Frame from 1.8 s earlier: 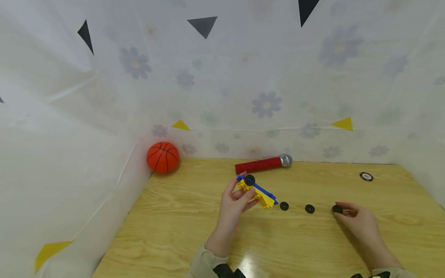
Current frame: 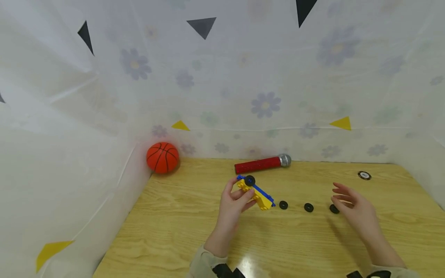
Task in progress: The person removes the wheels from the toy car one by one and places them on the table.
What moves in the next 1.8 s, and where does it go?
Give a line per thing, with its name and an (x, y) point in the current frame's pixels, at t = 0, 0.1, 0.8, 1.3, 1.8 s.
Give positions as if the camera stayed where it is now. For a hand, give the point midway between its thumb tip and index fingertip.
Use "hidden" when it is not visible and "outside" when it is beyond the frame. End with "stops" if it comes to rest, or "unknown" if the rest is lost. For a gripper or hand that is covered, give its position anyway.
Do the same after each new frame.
yellow and blue toy car: (257, 193) (257, 193) (262, 194) (265, 196) (269, 198)
black toy wheel: (250, 181) (250, 181) (258, 182) (261, 183) (268, 186)
left hand: (250, 183) (251, 184) (256, 184) (260, 185) (265, 188)
right hand: (334, 190) (333, 189) (317, 184) (303, 183) (290, 183)

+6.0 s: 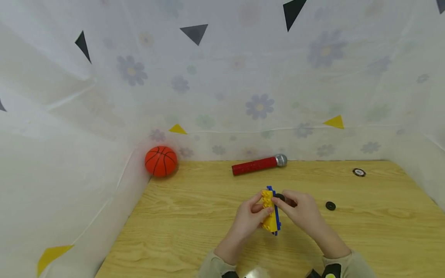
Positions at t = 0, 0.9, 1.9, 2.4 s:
yellow and blue toy car: (271, 210) (265, 206) (261, 203) (258, 202)
black toy wheel: (280, 198) (296, 193) (316, 191) (330, 192)
left hand: (270, 199) (264, 195) (259, 192) (257, 191)
right hand: (281, 205) (290, 194) (314, 191) (329, 192)

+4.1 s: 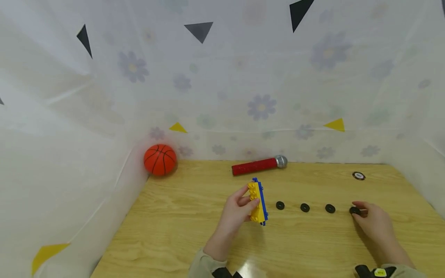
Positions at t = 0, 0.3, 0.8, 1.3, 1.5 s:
right hand: (356, 208) (356, 208) (357, 205) (351, 193) (344, 186)

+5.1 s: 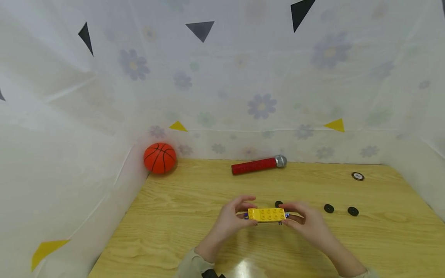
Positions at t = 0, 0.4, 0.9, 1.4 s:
yellow and blue toy car: (266, 215) (266, 224) (265, 230) (265, 231)
left hand: (259, 210) (259, 218) (258, 225) (258, 226)
right hand: (283, 215) (280, 224) (279, 231) (279, 232)

